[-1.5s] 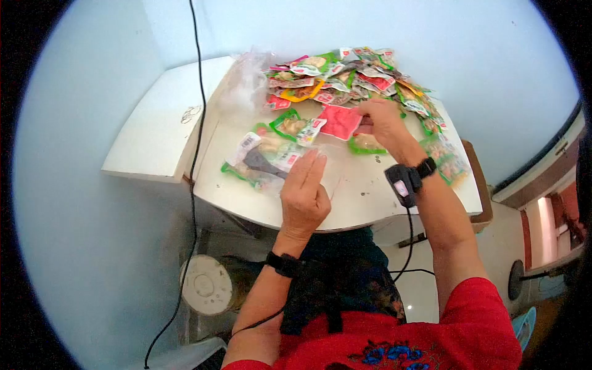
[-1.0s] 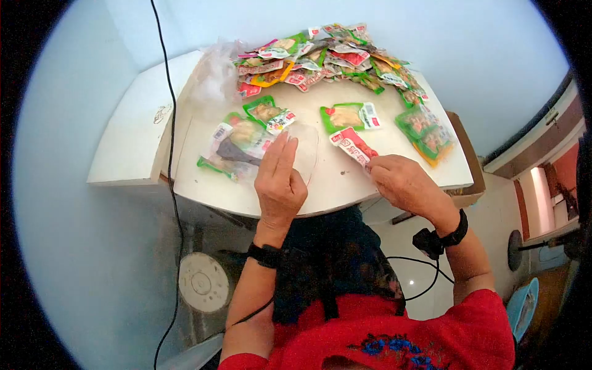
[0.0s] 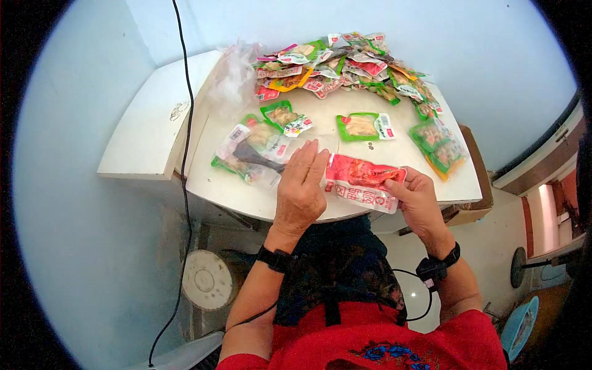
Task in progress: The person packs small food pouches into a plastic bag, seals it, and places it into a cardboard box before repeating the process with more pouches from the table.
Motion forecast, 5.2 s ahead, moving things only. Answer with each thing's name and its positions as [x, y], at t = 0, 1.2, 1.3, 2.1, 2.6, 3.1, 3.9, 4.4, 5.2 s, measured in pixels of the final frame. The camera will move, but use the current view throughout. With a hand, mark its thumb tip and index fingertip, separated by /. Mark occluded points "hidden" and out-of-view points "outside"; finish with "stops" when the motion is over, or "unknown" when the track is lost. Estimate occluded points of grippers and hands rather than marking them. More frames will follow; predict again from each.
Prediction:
red and white food pouch: [364, 182] [292, 139] [291, 139] [289, 132] [287, 132] [286, 142] stops
clear zip bag with dark and green pouches: [266, 155] [266, 146] [265, 146] [262, 145] [263, 147] [274, 151] [278, 154] [278, 160] [275, 160]
left hand: [314, 176]/[323, 151] [326, 177]/[328, 151] [322, 175]/[326, 149] [313, 169]/[315, 140] [307, 166]/[292, 136] [250, 149]/[235, 131] [242, 154]/[237, 147] [231, 148]/[227, 141] [228, 152]/[227, 149]
right hand: [388, 181]/[383, 174] [314, 145]/[304, 137] [316, 144]/[306, 137] [308, 136]/[300, 129] [309, 126]/[301, 126] [303, 143]/[294, 135] [304, 135]/[296, 129] [314, 139]/[302, 134] [311, 140]/[303, 134]

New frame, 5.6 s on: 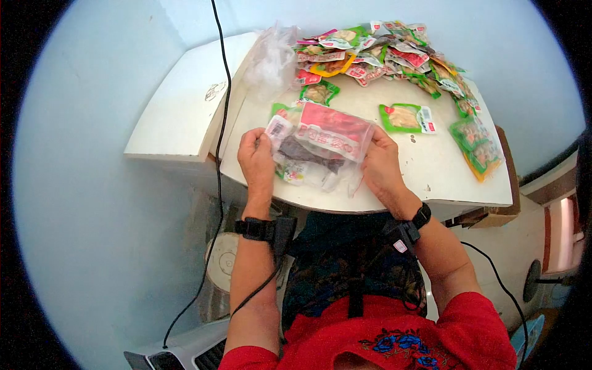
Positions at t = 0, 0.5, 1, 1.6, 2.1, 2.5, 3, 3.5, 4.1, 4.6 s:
red and white food pouch: [334, 131] [336, 132] [338, 138] [337, 139] [334, 137] [335, 136] [329, 139] [321, 139] [319, 135] [314, 133]
left hand: [263, 135]/[265, 131] [266, 136]/[266, 130] [264, 138]/[266, 128] [265, 135]/[265, 130] [249, 130]/[259, 128] [247, 134]/[253, 129] [251, 136]/[253, 128] [265, 133]/[262, 127] [270, 142]/[269, 128] [268, 142]/[270, 127]
right hand: [354, 134]/[349, 123] [359, 131]/[352, 122] [365, 144]/[373, 127] [361, 160]/[366, 149] [352, 161]/[370, 137] [357, 155]/[371, 137] [332, 162]/[350, 129] [332, 176]/[333, 131] [335, 152]/[331, 131] [337, 152]/[337, 122]

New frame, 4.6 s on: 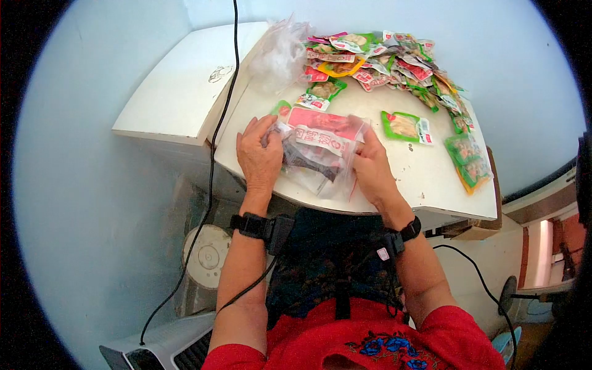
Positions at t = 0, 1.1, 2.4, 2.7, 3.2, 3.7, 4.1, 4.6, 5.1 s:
red and white food pouch: [321, 129] [320, 128] [308, 124] [306, 123] [309, 124] [313, 129] [328, 143] [342, 164] [342, 166]
clear zip bag with dark and green pouches: [317, 151] [315, 150] [310, 145] [309, 146] [318, 147] [320, 151] [324, 167] [328, 191] [328, 188]
left hand: [271, 133]/[274, 118] [271, 135]/[274, 119] [279, 135]/[289, 121] [282, 133]/[291, 126] [280, 139]/[288, 123] [361, 209]/[357, 191] [326, 231]/[325, 229] [294, 255]/[297, 245] [305, 247]/[303, 240]
right hand: [342, 151]/[344, 122] [347, 142]/[344, 135] [325, 135]/[324, 124] [319, 134]/[328, 137] [363, 133]/[369, 119] [368, 122]/[360, 115] [384, 170]/[370, 154] [381, 205]/[379, 193] [385, 200]/[386, 194]

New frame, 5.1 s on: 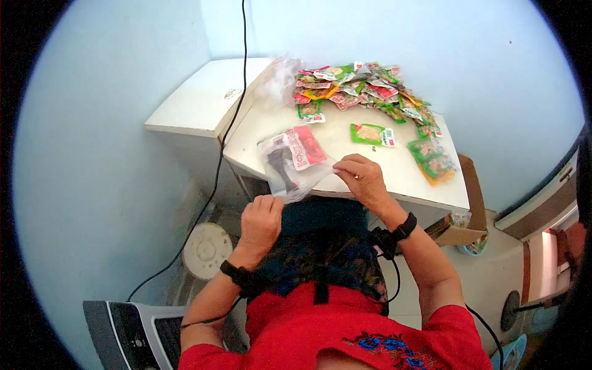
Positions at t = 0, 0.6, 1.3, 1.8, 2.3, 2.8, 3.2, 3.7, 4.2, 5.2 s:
red and white food pouch: [304, 147] [355, 153] [378, 145] [380, 148] [384, 145] [375, 159] [365, 170] [362, 167] hidden hidden
clear zip bag with dark and green pouches: [295, 162] [333, 138] [361, 131] [371, 136] [377, 134] [372, 142] [359, 145] [350, 146] [330, 163] [370, 157]
left hand: [280, 208]/[278, 201] [280, 102]/[278, 104] [310, 102]/[307, 103] [360, 108]/[353, 97] [360, 105]/[354, 104] [354, 114]/[349, 116] [348, 117]/[341, 121] [342, 126]/[341, 123] [338, 137]/[340, 138] [357, 127]/[358, 129]
right hand: [337, 172]/[338, 168] [374, 89]/[369, 97] [405, 104]/[396, 110] [404, 108]/[396, 114] [391, 114]/[389, 111] [369, 158]/[367, 137] [362, 180]/[357, 165] [368, 170]/[382, 140] [348, 188]/[350, 165] [378, 159]/[378, 150]

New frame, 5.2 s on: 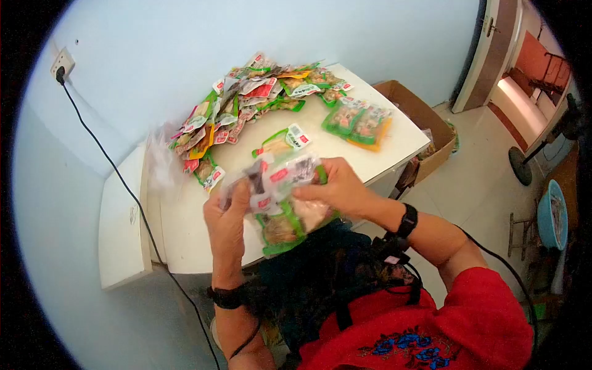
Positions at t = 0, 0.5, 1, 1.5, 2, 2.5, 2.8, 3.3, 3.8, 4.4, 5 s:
clear zip bag with dark and green pouches: [285, 199] [357, 111] [356, 115] [360, 115] [363, 119] [435, 94] [425, 108] [390, 130] [394, 133] stops
clear zip bag with green and yellow pouches: [357, 124] [357, 124] [357, 124] [355, 135] [367, 135] [437, 104] [427, 115] [391, 136] hidden hidden hidden
left hand: [245, 182]/[251, 176] [306, 167]/[308, 172] [312, 170]/[309, 173] [312, 172]/[309, 175] [315, 172]/[313, 172] [318, 175]/[320, 166] stops
right hand: [295, 192]/[290, 180] [370, 97]/[371, 101] [368, 106]/[371, 110] [372, 111]/[370, 110] [379, 112]/[374, 105] [447, 97]/[445, 94] [435, 112]/[436, 109] [397, 128]/[401, 134] [403, 137]/[406, 137] [411, 142]/[414, 141] [394, 127]/[400, 124]

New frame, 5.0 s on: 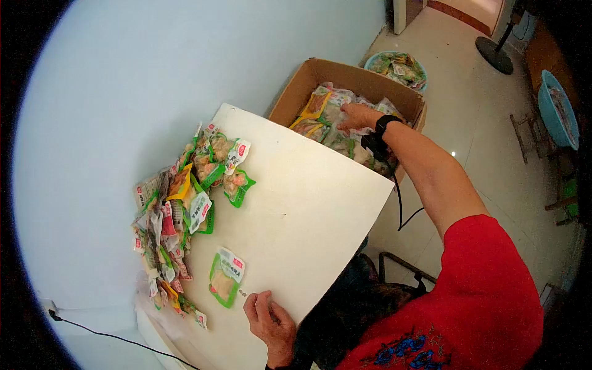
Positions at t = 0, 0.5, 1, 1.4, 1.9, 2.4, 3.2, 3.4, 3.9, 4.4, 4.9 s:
bunch of empty clear plastic bags: [146, 298] [146, 298] [146, 298] [146, 298] [146, 298] [146, 298] [148, 324] [152, 325] [158, 323] [163, 314] [165, 307]
empty clear zip bag: hidden hidden hidden hidden hidden hidden [145, 330] [149, 332] [152, 332] [153, 320] [139, 328]
left hand: [269, 307]/[267, 294] [269, 307]/[267, 294] [270, 306]/[267, 294] [270, 306]/[266, 294] [270, 310]/[259, 303] [253, 319]/[250, 315] [160, 334]/[160, 334] [160, 332]/[161, 333] [162, 326]/[164, 325] [175, 314]/[173, 312] [182, 310]/[177, 308]
right hand: [340, 129]/[346, 116] [343, 130]/[351, 130] [346, 158]/[334, 139] [344, 165]/[329, 141] [361, 103]/[357, 83] [266, 276]/[247, 256] [275, 298]/[250, 278] [274, 298]/[250, 279] [272, 298]/[253, 281] [163, 349]/[159, 337] [136, 323]/[131, 319]

